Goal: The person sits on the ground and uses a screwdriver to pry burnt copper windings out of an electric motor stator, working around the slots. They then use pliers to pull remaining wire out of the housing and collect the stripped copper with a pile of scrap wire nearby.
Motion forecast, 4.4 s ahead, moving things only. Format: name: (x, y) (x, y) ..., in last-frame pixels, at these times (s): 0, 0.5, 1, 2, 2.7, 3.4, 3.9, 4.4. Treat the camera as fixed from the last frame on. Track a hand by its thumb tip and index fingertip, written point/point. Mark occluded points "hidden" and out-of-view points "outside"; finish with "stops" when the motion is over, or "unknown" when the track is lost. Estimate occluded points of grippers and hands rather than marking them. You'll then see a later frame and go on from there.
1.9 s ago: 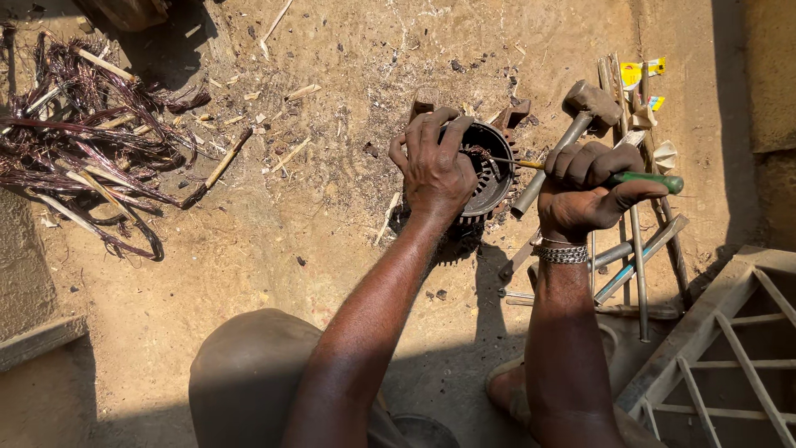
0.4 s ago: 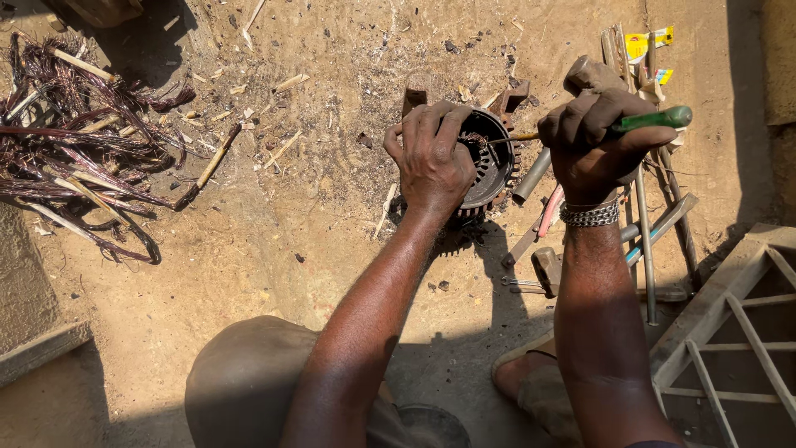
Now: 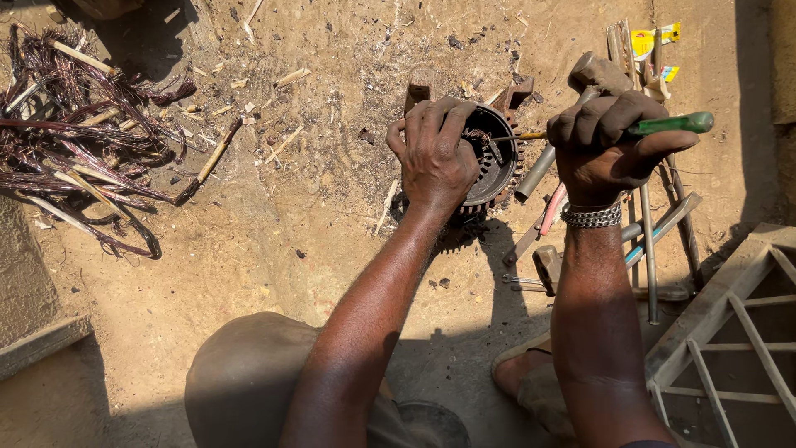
green-handled screwdriver with yellow shaft: (585, 132) (573, 132) (528, 118) (553, 160) (527, 120) (572, 147) stops
right hand: (698, 146)/(620, 145) (663, 150)/(594, 150) (549, 120)/(525, 134) (635, 207)/(579, 186) (558, 122)/(532, 137) (695, 183)/(602, 169) (642, 185)/(588, 151) (659, 178)/(601, 154)

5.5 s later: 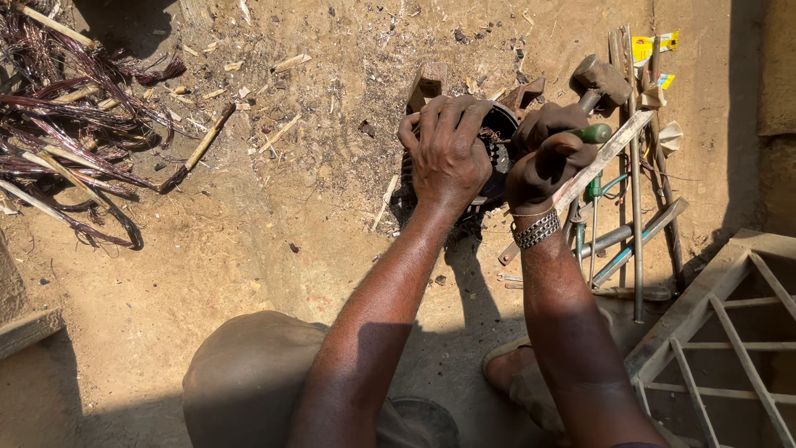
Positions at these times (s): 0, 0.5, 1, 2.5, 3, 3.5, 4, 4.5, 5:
finned motor stator housing: (483, 157) (481, 154) (481, 157) (477, 147) (462, 148) (474, 146) (479, 141) (473, 145) (481, 147)
green-handled screwdriver with yellow shaft: (545, 138) (576, 126) (631, 140) hidden hidden hidden hidden hidden hidden
pliers with one red handle: (556, 204) (556, 204) (556, 204) (523, 145) (516, 116) (603, 101) (525, 136) (517, 138) (748, 73)
left hand: (464, 138)/(485, 104) (458, 119)/(467, 93) (470, 123)/(473, 112) (445, 90)/(454, 84) (463, 87)/(468, 82) (459, 87)/(465, 80) (451, 84)/(462, 76) (438, 84)/(455, 72) (429, 79)/(454, 71)
right hand: (564, 143)/(542, 137) (628, 88)/(599, 131) (628, 108)/(624, 134) (562, 164)/(554, 123) (549, 138)/(541, 111) (668, 116)/(674, 103) (539, 161)/(544, 109) (554, 152)/(546, 121) outside/(783, 83)

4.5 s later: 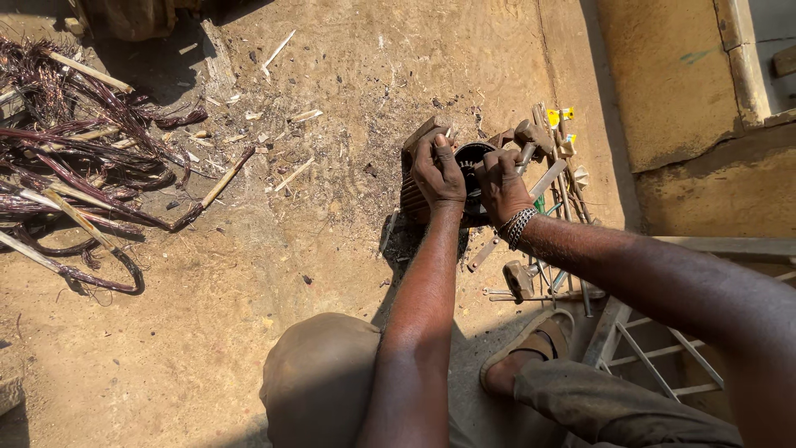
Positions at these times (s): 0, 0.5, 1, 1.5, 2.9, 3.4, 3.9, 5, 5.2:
finned motor stator housing: (463, 180) (467, 182) (467, 184) (446, 196) (426, 156) (412, 146) (431, 197) (431, 162) (431, 157)
green-handled screwdriver with yellow shaft: hidden hidden hidden (517, 189) (517, 189) (517, 189) (517, 189) (517, 189) (495, 192)
pliers with one red handle: (500, 172) (637, 125) (535, 228) (516, 204) stops
left hand: (438, 135)/(444, 128) (431, 131)/(441, 128) (410, 131)/(411, 121) (432, 163)/(409, 125) (429, 82)/(406, 96) (395, 65)/(378, 94) (387, 137)/(385, 168) (442, 143)/(426, 122) (444, 127)/(429, 113)
right hand: (514, 187)/(505, 165) (662, 145)/(646, 136) (534, 257)/(531, 227) (493, 218)/(506, 199) (449, 121)/(446, 117) (435, 206)/(450, 168) (477, 232)/(461, 209) (460, 214)/(474, 203) (449, 215)/(463, 205)

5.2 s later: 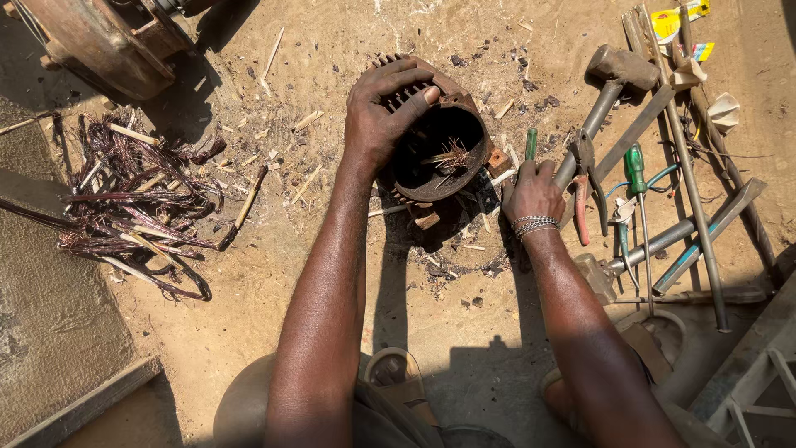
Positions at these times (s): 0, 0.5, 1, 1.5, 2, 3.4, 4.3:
green-handled screwdriver with yellow shaft: (529, 168) (563, 196) (547, 193) hidden hidden (502, 206) (502, 206)
pliers with one red handle: (585, 180) (585, 180) (585, 180) (585, 180) (585, 180) (557, 205) (454, 239)
left hand: (437, 98)/(426, 79) (454, 92)/(439, 74) (448, 72)/(443, 68) (471, 98)/(448, 76) (472, 101)/(449, 80) (422, 81)/(422, 80) (419, 83)/(423, 80)
right hand: (507, 185)/(526, 169) (589, 170)/(597, 152) (551, 163)/(564, 145) (469, 163)/(473, 139) (505, 214)/(495, 198) (539, 231)/(554, 224) (480, 261)/(451, 244)

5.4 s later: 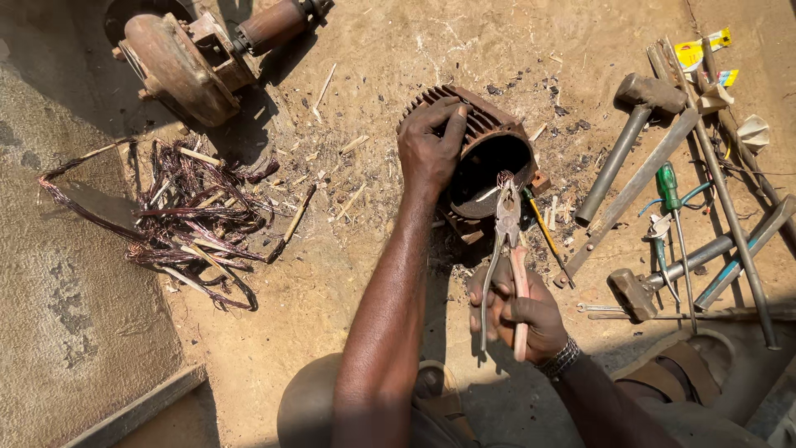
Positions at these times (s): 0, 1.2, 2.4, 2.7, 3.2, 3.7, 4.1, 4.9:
finned motor stator housing: (479, 159) (478, 161) (491, 154) (483, 150) (465, 145) (490, 187) (499, 186) (522, 176)
pliers with one red handle: (507, 255) (512, 206) (637, 209) (602, 165) (525, 61) (462, 85) (670, 74) (568, 157)
short pale insulation strip: hidden hidden (560, 157) (517, 156) (462, 154) (421, 153) stops
left hand: (463, 107)/(462, 107) (456, 110)/(460, 110) (477, 99)/(471, 98) (501, 123)/(486, 97) (418, 112)/(420, 100) (465, 218)/(437, 212) (437, 158)/(439, 157) (468, 146)/(476, 153)
right hand: (505, 313)/(496, 290) (534, 254)/(523, 217) (676, 254)/(662, 211) (587, 208)/(596, 162) (510, 100)/(520, 76) (468, 116)/(466, 97) (606, 117)/(620, 81) (592, 181)/(582, 151)

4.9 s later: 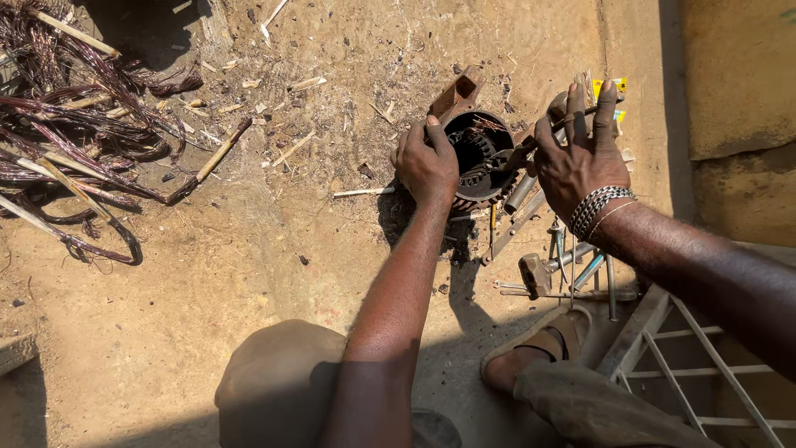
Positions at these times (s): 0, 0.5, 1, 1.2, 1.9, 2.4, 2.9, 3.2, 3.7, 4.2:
green-handled screwdriver with yellow shaft: (493, 218) (493, 218) (493, 218) (493, 218) (570, 197) (669, 171) (599, 170) (598, 174) stops
pliers with one red handle: (541, 143) (547, 155) (587, 163) (625, 141) (528, 214) (505, 207) stops
left hand: (432, 119)/(432, 129) (440, 118)/(436, 126) (435, 116)/(435, 127) (432, 115)/(433, 125) (415, 123)/(420, 145) (413, 122)/(415, 142) (418, 123)/(419, 138) (419, 123)/(419, 136) (420, 124)/(420, 137) (419, 123)/(421, 143)
right hand: (539, 172)/(531, 146) (566, 185)/(563, 164) (651, 192)/(630, 161) (637, 184)/(638, 148) (488, 196)/(500, 176) (633, 177)/(647, 173) (568, 172)/(579, 163) (571, 173)/(582, 170) stops

